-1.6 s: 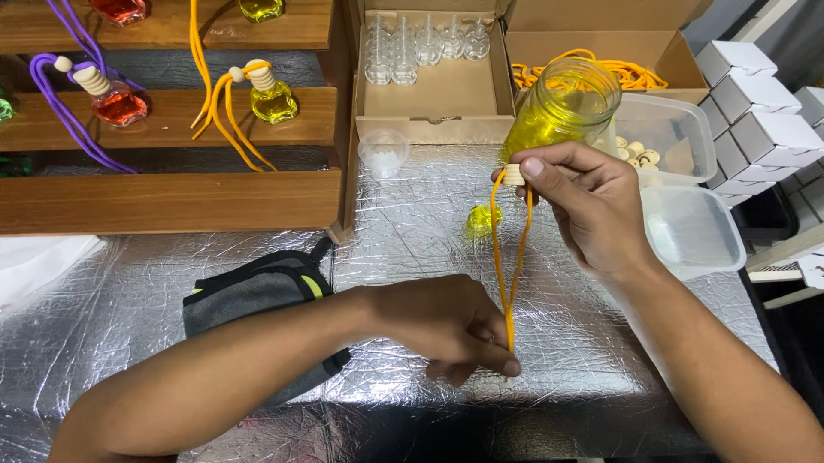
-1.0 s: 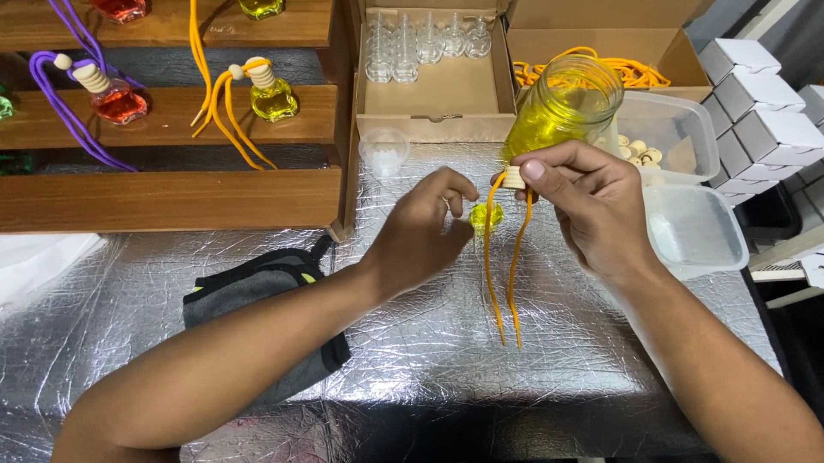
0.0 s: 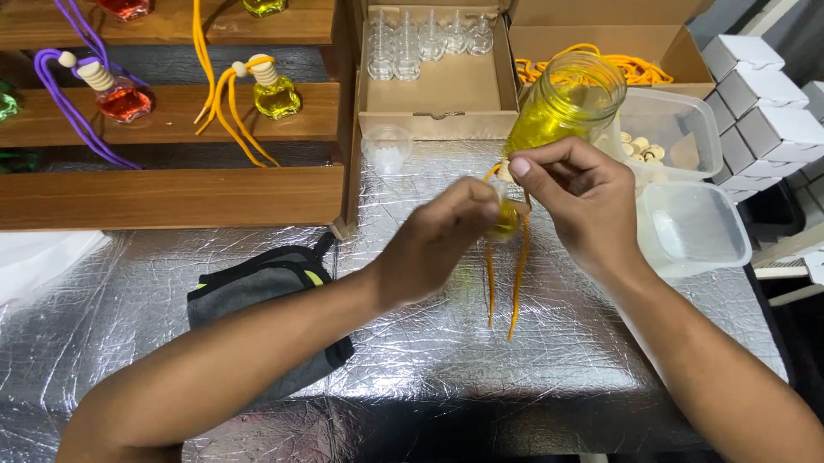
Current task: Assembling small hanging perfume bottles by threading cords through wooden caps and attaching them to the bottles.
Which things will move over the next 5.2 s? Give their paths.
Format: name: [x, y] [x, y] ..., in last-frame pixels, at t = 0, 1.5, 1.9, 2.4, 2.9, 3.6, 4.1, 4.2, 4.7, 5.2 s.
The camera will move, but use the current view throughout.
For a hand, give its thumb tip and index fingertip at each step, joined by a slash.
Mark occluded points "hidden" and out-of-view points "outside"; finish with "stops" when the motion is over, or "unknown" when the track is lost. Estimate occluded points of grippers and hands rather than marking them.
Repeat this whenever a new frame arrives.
small glass bottle of yellow perfume: [503, 220] [493, 199] [496, 198] [494, 201] [499, 197] [487, 192] [491, 199] [492, 197] [482, 201] [475, 203]
ribbed wooden cap: [507, 171] [505, 176] [507, 171] [507, 175] [507, 171] [503, 174] [501, 176] [506, 172] [495, 181] [488, 185]
orange cord: [520, 257] [513, 245] [510, 244] [502, 244] stops
left hand: [490, 209]/[505, 209] [497, 216]/[505, 189] [496, 207]/[509, 182] [494, 208]/[509, 180] [491, 207]/[505, 181] [490, 204]/[484, 168] [491, 201]/[484, 190] [485, 195]/[484, 188] [500, 224]/[484, 187] [491, 217]/[471, 193]
right hand: [518, 163]/[520, 155] [513, 174]/[517, 157] [520, 172]/[521, 157] [519, 179]/[525, 165] [516, 172]/[523, 156] [509, 181]/[519, 164] [509, 185]/[514, 170] [511, 181]/[519, 163] [505, 190]/[509, 171] [500, 193]/[502, 176]

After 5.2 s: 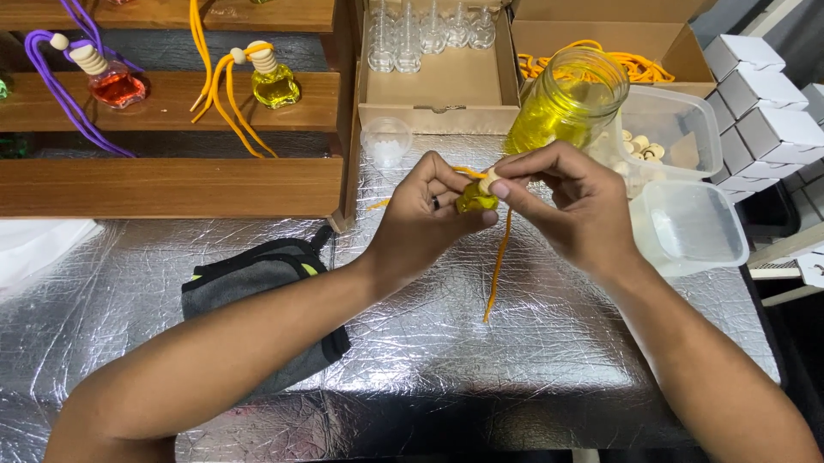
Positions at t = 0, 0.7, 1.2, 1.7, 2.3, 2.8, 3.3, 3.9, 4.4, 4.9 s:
small glass bottle of yellow perfume: [475, 199] [486, 193] [493, 203] [489, 199] [479, 201] [479, 220] [480, 233] stops
ribbed wooden cap: [489, 181] [500, 172] [500, 174] [500, 175] [498, 180] [489, 197] [492, 213] [492, 213] [492, 213] hidden
orange cord: [505, 237] [497, 241] [509, 242] [504, 240] [508, 241] [517, 254] [529, 256] [512, 218] [516, 220] [507, 218]
left hand: [491, 213]/[471, 190] [494, 210]/[477, 188] [488, 197]/[503, 189] [493, 212]/[493, 199] [490, 215]/[486, 195] [455, 185]/[459, 197] [427, 214]/[436, 186] [464, 204]/[467, 214] [398, 326]/[434, 325] [485, 224]/[498, 227]
right hand: [501, 190]/[503, 173] [505, 181]/[505, 152] [502, 176]/[490, 165] [499, 181]/[495, 179] [494, 188]/[491, 182] [494, 206]/[478, 189] [509, 235]/[493, 185] [502, 304]/[508, 306] [505, 305]/[507, 307] [511, 281]/[509, 285]

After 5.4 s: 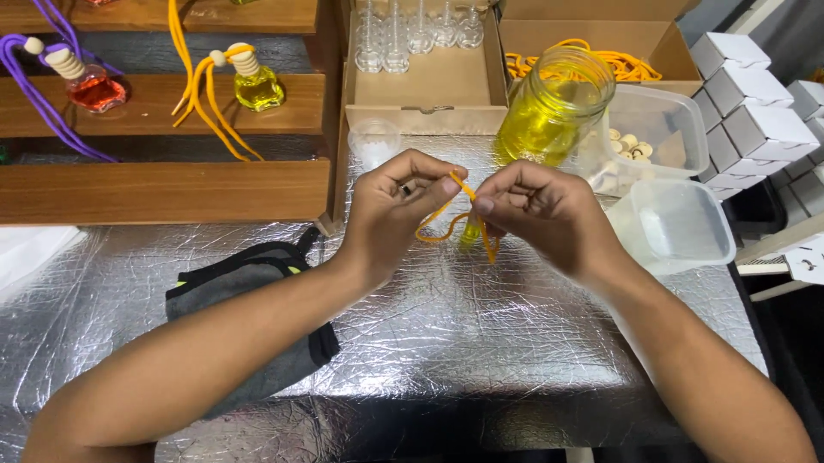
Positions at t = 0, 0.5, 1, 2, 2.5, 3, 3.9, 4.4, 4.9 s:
orange cord: [475, 215] [477, 215] [476, 234] [475, 241] stops
left hand: [460, 181]/[459, 174] [463, 184]/[463, 158] [469, 199]/[477, 190] [471, 203]/[456, 181] [474, 212]/[459, 191] [476, 209]/[478, 184] [481, 217]/[488, 211] stops
right hand: [485, 210]/[477, 203] [484, 209]/[477, 208] [481, 216]/[473, 216] [488, 195]/[473, 192] [481, 199]/[475, 200] [483, 203]/[476, 199] [487, 201]/[484, 199] [504, 193]/[483, 187] [501, 193]/[492, 186]

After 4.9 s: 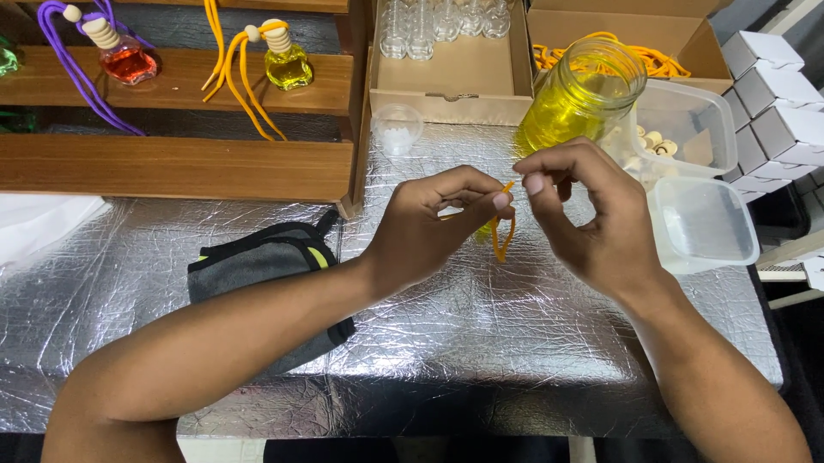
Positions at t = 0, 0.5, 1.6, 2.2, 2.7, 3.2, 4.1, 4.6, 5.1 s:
orange cord: [498, 234] [501, 237] [498, 231] [498, 230] [503, 241] [503, 245] [497, 255] stops
small wooden bead: hidden hidden hidden hidden [544, 185] [537, 204] [523, 221] [517, 214] [516, 214]
left hand: [504, 207]/[511, 203] [507, 218]/[518, 213] [500, 209]/[511, 207] [501, 208]/[511, 209] [509, 231]/[518, 224] [514, 235]/[519, 236] [513, 239]/[511, 259] [509, 229]/[519, 237] [512, 228]/[520, 234]
right hand: [529, 182]/[519, 174] [512, 196]/[512, 197] [652, 130]/[633, 140] [657, 114]/[661, 124] [567, 197]/[546, 185] [550, 225]/[536, 208] [536, 233]/[520, 220] [530, 224]/[516, 213] [527, 217]/[521, 211]

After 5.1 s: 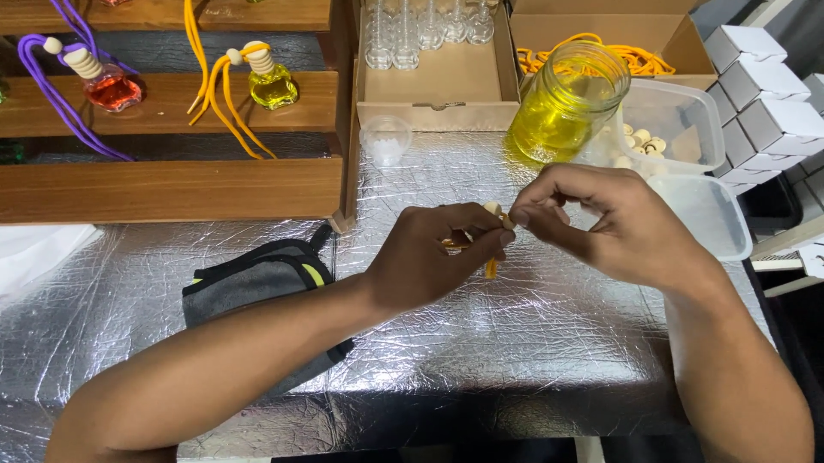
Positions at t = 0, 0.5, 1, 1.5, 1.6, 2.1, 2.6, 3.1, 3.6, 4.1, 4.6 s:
small glass bottle of yellow perfume: [473, 237] [473, 237] [473, 237] [473, 237] [473, 237] [473, 237] [473, 237] [487, 242] [498, 246] [466, 228] [465, 185]
ribbed wooden cap: [492, 208] hidden hidden hidden hidden hidden hidden hidden hidden [480, 213] [464, 174]
orange cord: [492, 264] [494, 255] [508, 219] [498, 207] [497, 206] [515, 197] [536, 160] [555, 169] [571, 159] [575, 168] [444, 185]
small wooden bead: [509, 223] [508, 220] hidden hidden hidden hidden hidden hidden [513, 230] [483, 201] [477, 201]
left hand: [505, 237]/[514, 241] [504, 230]/[508, 224] [506, 234]/[502, 236] [491, 212]/[493, 212] [492, 210]/[496, 212] [502, 226]/[497, 227] [497, 218]/[493, 220] [507, 238]/[502, 228] [520, 280]/[523, 238] [491, 230]/[481, 214] [481, 195]/[466, 176]
right hand: [520, 225]/[514, 219] [517, 227]/[513, 222] [533, 193]/[537, 187] [510, 198]/[507, 187] [503, 200]/[505, 193] [529, 175]/[534, 178] [527, 184]/[526, 154] [523, 182]/[525, 178] [550, 159]/[556, 158] [545, 186]/[543, 175] [525, 237]/[485, 208]

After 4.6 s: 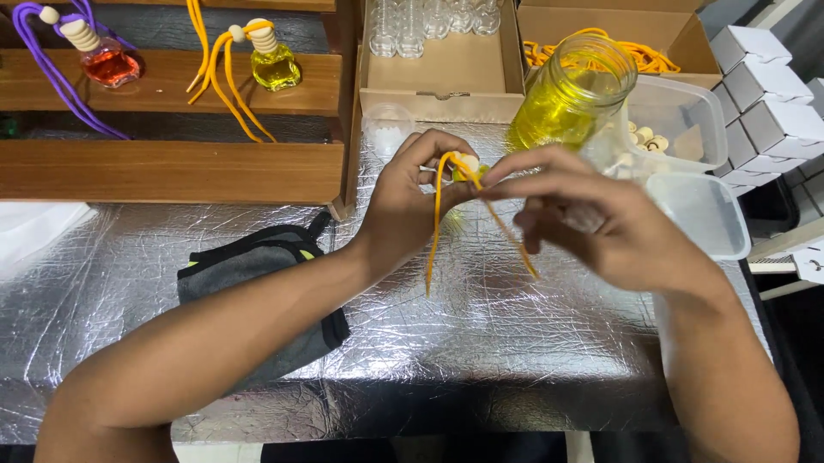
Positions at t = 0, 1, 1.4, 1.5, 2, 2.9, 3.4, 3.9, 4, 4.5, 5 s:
small glass bottle of yellow perfume: [469, 175] [507, 188] [498, 178] [499, 177] [508, 166] [484, 185] [506, 174] [488, 178] [490, 177] [476, 185] [501, 156]
ribbed wooden cap: [469, 163] [483, 187] [492, 155] [491, 155] [501, 148] [497, 169] [506, 170] [495, 183] [499, 181] [492, 167] [519, 133]
orange cord: [448, 174] [436, 229] [426, 235] [423, 233] [419, 248] [406, 265] [399, 272] [406, 272] [407, 270] [406, 270] [453, 132]
small wooden bead: [480, 192] [466, 191] [474, 164] [474, 164] [482, 160] [482, 171] [487, 172] [477, 184] [481, 182] [474, 169] [506, 127]
left hand: [485, 185]/[470, 166] [472, 167]/[473, 181] [464, 161]/[470, 169] [462, 165]/[466, 171] [478, 166]/[474, 171] [480, 174]/[479, 178] [477, 179]/[481, 176] [469, 185]/[473, 184] [471, 186]/[472, 183] [471, 173]/[470, 174] [441, 163]/[453, 107]
right hand: [528, 229]/[489, 198] [499, 207]/[494, 182] [501, 187]/[491, 167] [501, 186]/[491, 166] [507, 176]/[501, 150] [485, 195]/[478, 161] [496, 183]/[491, 154] [494, 184]/[482, 164] [494, 184]/[485, 163] [488, 191]/[482, 167] [512, 166]/[514, 142]

